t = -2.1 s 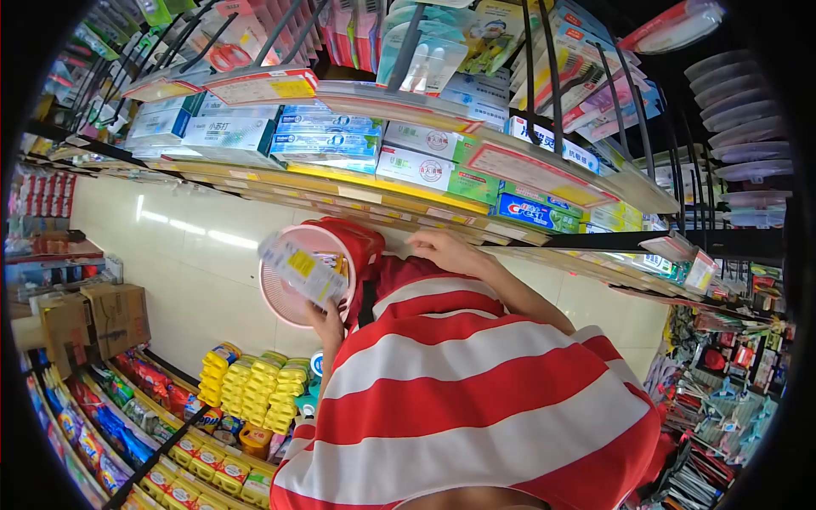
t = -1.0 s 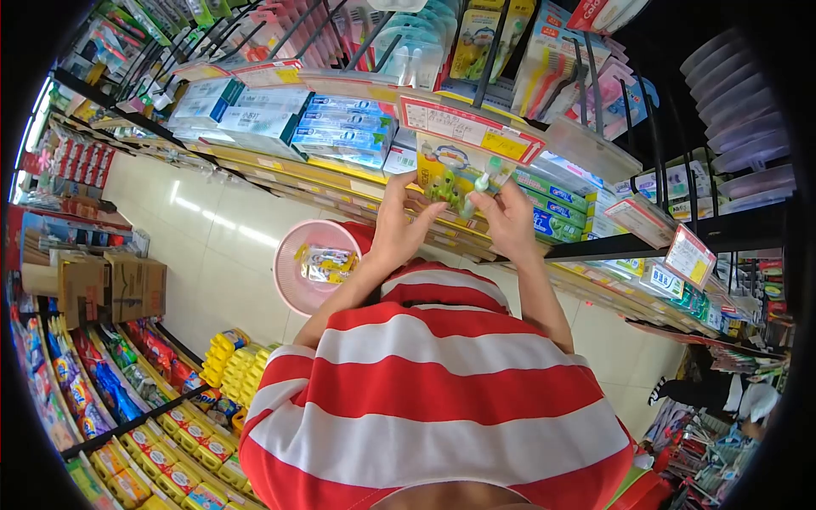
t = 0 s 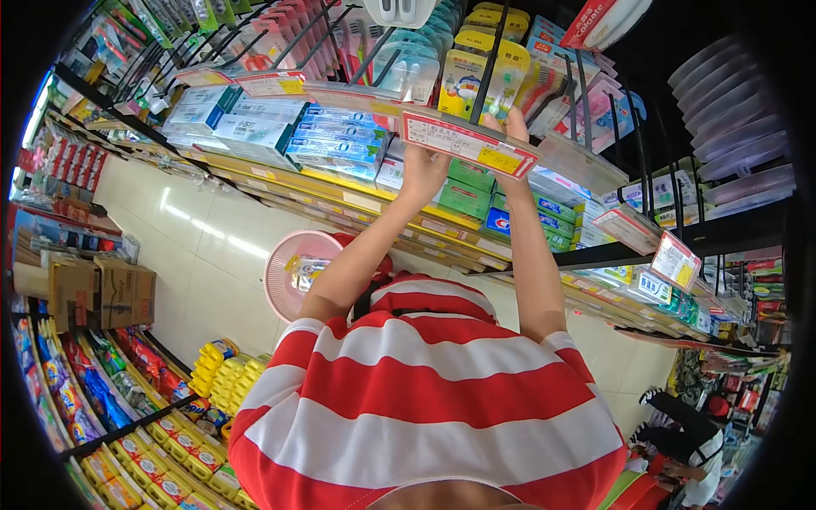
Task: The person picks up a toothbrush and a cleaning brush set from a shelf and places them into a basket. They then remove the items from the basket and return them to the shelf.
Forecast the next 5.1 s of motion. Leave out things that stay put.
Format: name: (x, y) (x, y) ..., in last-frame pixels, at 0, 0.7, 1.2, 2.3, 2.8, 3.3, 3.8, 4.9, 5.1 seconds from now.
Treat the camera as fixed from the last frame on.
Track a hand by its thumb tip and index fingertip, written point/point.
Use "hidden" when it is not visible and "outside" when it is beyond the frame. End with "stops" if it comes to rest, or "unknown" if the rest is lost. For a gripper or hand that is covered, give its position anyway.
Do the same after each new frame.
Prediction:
yellow toothbrush pack with purple brush and white toy: (309, 272) (309, 272) (309, 272) (307, 261) (430, 205) (453, 199) (458, 178) (459, 146) (461, 118)
left hand: (451, 148)/(444, 131) (433, 169)/(426, 152) (324, 297)/(326, 302) (322, 289)/(323, 291) (388, 241)/(394, 240) (407, 232)/(413, 228) (407, 227)/(414, 218) (420, 197)/(419, 180) (428, 179)/(425, 167)
right hand: (486, 117)/(489, 116) (497, 116)/(501, 106) (467, 160)/(489, 136) (405, 242)/(401, 229) (452, 215)/(454, 201) (491, 206)/(494, 195) (495, 191)/(497, 181) (485, 171)/(494, 155) (487, 142)/(492, 135)

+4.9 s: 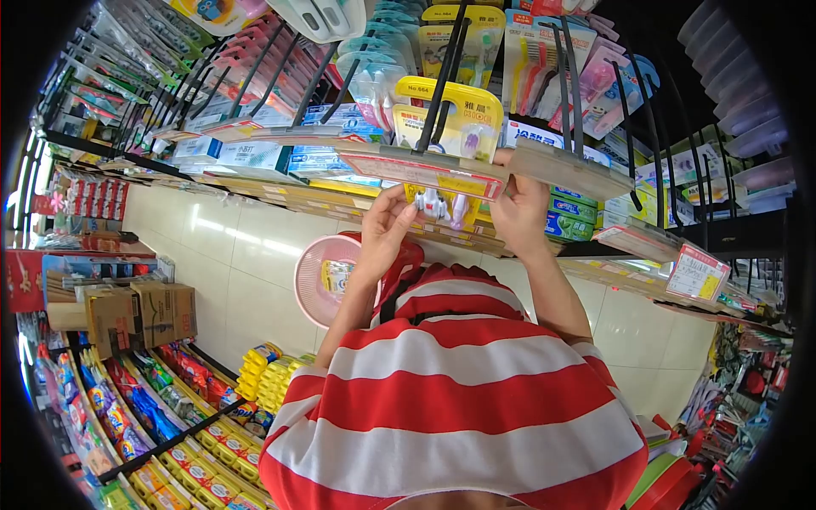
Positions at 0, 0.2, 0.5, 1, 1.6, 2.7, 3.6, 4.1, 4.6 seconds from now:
yellow toothbrush pack with purple brush and white toy: (445, 150) (446, 116) (458, 92) (463, 66) stops
yellow toothbrush pack with pink brush and brown toy: (338, 277) (338, 277) (338, 277) (338, 277) (338, 277) (341, 274) (332, 258) (439, 220) (436, 213)
left hand: (414, 209)/(412, 190) (423, 186)/(419, 173) (437, 148)/(422, 127) (441, 144)/(434, 128) (358, 295)/(359, 298) (365, 281)/(367, 285) (347, 286)/(349, 284) (392, 251)/(398, 245) (392, 244)/(399, 233)
right hand: (474, 177)/(481, 157) (475, 141)/(481, 130) (486, 91)/(489, 85) (491, 75)/(495, 66) (457, 225)/(457, 213) (414, 272)/(410, 265) (429, 256)/(423, 245) (458, 240)/(460, 236) (464, 229)/(466, 224)

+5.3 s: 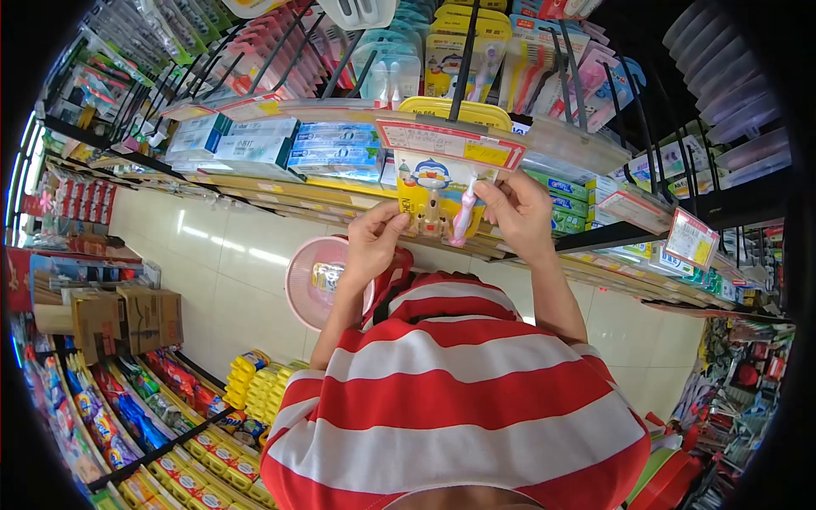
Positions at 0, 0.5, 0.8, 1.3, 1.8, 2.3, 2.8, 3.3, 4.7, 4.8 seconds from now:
yellow toothbrush pack with pink brush and brown toy: (446, 178) (455, 135) (459, 89) (465, 73) stops
yellow toothbrush pack with pink brush and brown toy: (328, 277) (328, 277) (328, 277) (328, 277) (328, 277) (328, 277) (329, 278) (339, 274) (441, 204) (452, 204)
left hand: (403, 217)/(409, 204) (409, 184)/(414, 173) (423, 155)/(423, 148) (433, 135)/(437, 127) (380, 200)/(376, 183) (349, 301)/(349, 306) (349, 285)/(350, 291) (359, 285)/(359, 286) (400, 232)/(410, 229) (410, 231)/(416, 227)
right hand: (479, 188)/(480, 180) (484, 153)/(487, 153) (487, 106)/(486, 107) (492, 84)/(490, 83) (508, 104)/(510, 97) (449, 235)/(448, 230) (436, 267)/(433, 261) (434, 268)/(431, 262) (461, 203)/(460, 193) (476, 208)/(475, 195)

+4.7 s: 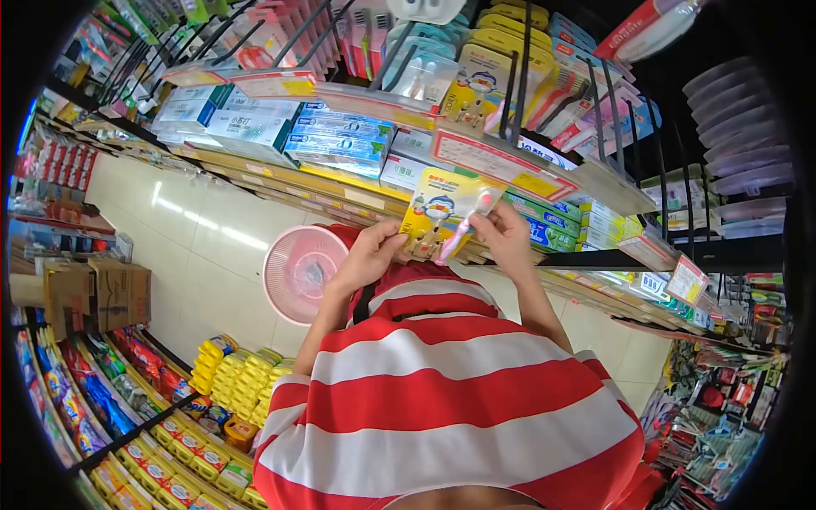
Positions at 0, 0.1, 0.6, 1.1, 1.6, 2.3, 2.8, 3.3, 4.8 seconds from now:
yellow toothbrush pack with pink brush and brown toy: (450, 213) (463, 215) (473, 204) (474, 163) (492, 96) (470, 117) stops
round pink plastic basket: (311, 275) (311, 275) (311, 275) (311, 275) (311, 275) (311, 275) (311, 275) (300, 269) (317, 300)
left hand: (405, 237)/(414, 234) (415, 237)/(421, 233) (422, 226)/(430, 223) (427, 205)/(434, 193) (444, 155)/(445, 143) (360, 215)/(355, 204) (329, 313)/(334, 315) (313, 304)/(317, 305) (271, 372)/(270, 362)
right hand: (472, 216)/(472, 205) (488, 223)/(488, 210) (508, 217)/(510, 205) (508, 180)/(508, 175) (518, 115)/(513, 112) (517, 127)/(522, 117) (443, 234)/(440, 227) (371, 254)/(366, 244) (384, 264)/(382, 247)

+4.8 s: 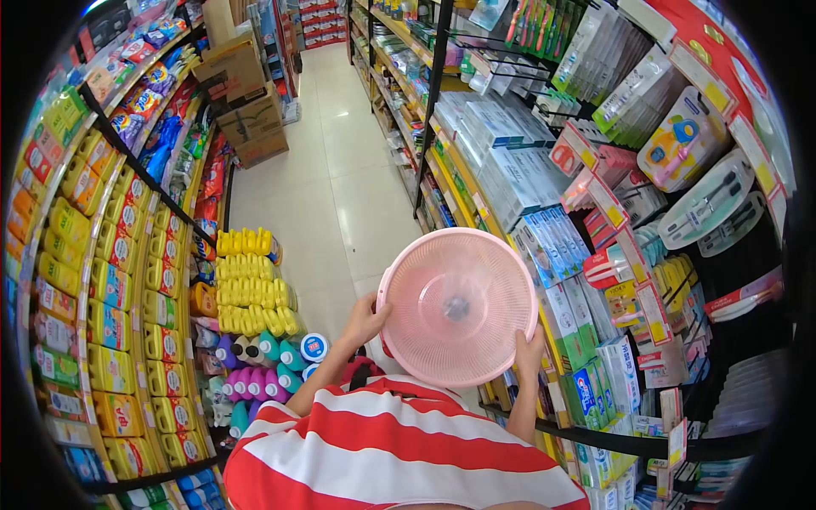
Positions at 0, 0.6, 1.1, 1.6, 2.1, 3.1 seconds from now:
round pink plastic basket: (456, 307) (359, 261) (341, 252) (348, 252) (351, 249) (389, 284)
left hand: (391, 305)/(390, 300) (299, 254)/(295, 247) (283, 247)/(278, 235) (294, 216)/(288, 196) (345, 185)/(346, 159) (416, 219)/(423, 202)
right hand: (520, 330)/(527, 322) (418, 290)/(428, 281) (399, 275)/(409, 268) (407, 275)/(416, 268) (411, 269)/(421, 260) (446, 327)/(461, 317)

